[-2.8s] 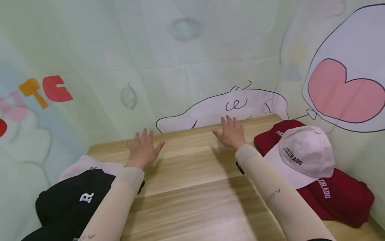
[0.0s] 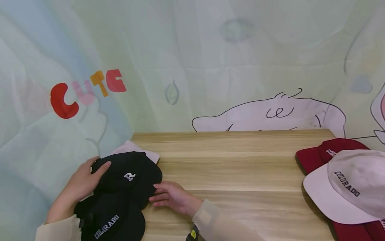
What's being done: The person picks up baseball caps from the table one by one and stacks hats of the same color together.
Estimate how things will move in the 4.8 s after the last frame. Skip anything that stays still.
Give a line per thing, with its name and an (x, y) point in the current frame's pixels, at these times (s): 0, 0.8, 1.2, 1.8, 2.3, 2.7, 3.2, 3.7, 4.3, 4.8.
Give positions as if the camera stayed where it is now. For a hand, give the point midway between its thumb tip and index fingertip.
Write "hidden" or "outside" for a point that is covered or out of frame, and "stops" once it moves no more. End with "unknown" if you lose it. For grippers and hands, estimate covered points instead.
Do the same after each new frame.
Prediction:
black cap with R logo: (126, 177) (132, 165) (146, 159) (167, 154) (179, 157) (183, 160) stops
left hand: (96, 158) (105, 147) (122, 138) (147, 131) (161, 131) (169, 132) (170, 133) (173, 134) (175, 135) unknown
right hand: (148, 184) (154, 177) (162, 175) (175, 176) (182, 180) (186, 181) (184, 186) (188, 185) stops

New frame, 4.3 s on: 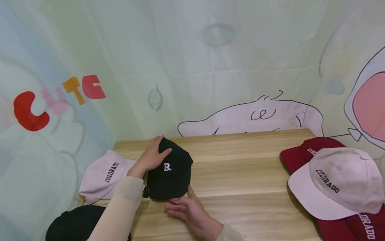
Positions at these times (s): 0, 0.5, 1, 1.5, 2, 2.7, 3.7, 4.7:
black COLORADO cap: (75, 224) (75, 224) (75, 224) (75, 224) (75, 224) (98, 229) (100, 222) (127, 201)
right hand: (176, 193) (175, 194) (166, 199) (149, 215) (133, 235) (129, 237) (130, 234) (151, 209)

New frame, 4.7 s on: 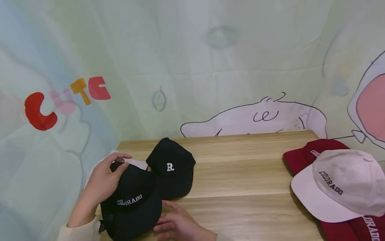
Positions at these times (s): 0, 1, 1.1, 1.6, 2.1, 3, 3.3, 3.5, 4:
black COLORADO cap: (131, 199) (161, 183) (163, 181) (167, 175) stops
left hand: (124, 159) (157, 144) (159, 143) (165, 139) (170, 144) (172, 149) (172, 150) (172, 150) (178, 150)
right hand: (154, 208) (172, 198) (174, 197) (180, 184) (180, 179) (178, 182) (178, 183) (178, 183) (183, 183)

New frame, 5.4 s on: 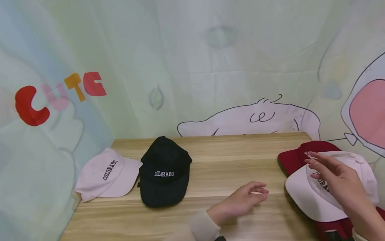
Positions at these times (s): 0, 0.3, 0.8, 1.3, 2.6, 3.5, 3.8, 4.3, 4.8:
pale pink COLORADO cap: (328, 185) (328, 185) (328, 185) (330, 185) (299, 181) (244, 173) (229, 171) (216, 170) (212, 170)
left hand: (258, 188) (268, 195) (275, 191) (278, 189) (255, 194) (217, 198) (209, 200) (198, 200) (193, 201)
right hand: (299, 155) (335, 154) (356, 157) (351, 158) (298, 145) (241, 140) (226, 139) (211, 138) (205, 138)

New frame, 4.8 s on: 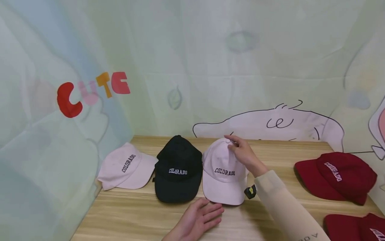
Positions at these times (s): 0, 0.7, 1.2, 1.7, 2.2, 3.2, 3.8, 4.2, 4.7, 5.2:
pale pink COLORADO cap: (126, 167) (126, 167) (126, 167) (126, 167) (126, 167) (129, 165) (125, 167) (123, 163) (128, 159) (153, 163)
left hand: (204, 200) (181, 194) (132, 175) (98, 170) (93, 167) (103, 161) (103, 154) (100, 146) (105, 141) (133, 141)
right hand: (219, 140) (220, 139) (203, 144) (152, 173) (136, 180) (138, 177) (143, 180) (141, 179) (148, 180) (170, 179)

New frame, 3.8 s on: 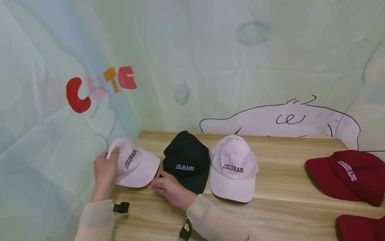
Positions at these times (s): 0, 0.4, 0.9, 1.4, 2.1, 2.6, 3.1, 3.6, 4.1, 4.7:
pale pink COLORADO cap: (132, 163) (130, 160) (136, 156) (160, 159) (196, 171) (217, 173) (231, 175) stops
left hand: (110, 149) (107, 142) (113, 137) (140, 137) (183, 141) (206, 140) (225, 143) (229, 142) (227, 144) (224, 144)
right hand: (150, 176) (148, 175) (155, 176) (177, 175) (212, 175) (231, 186) (244, 188) stops

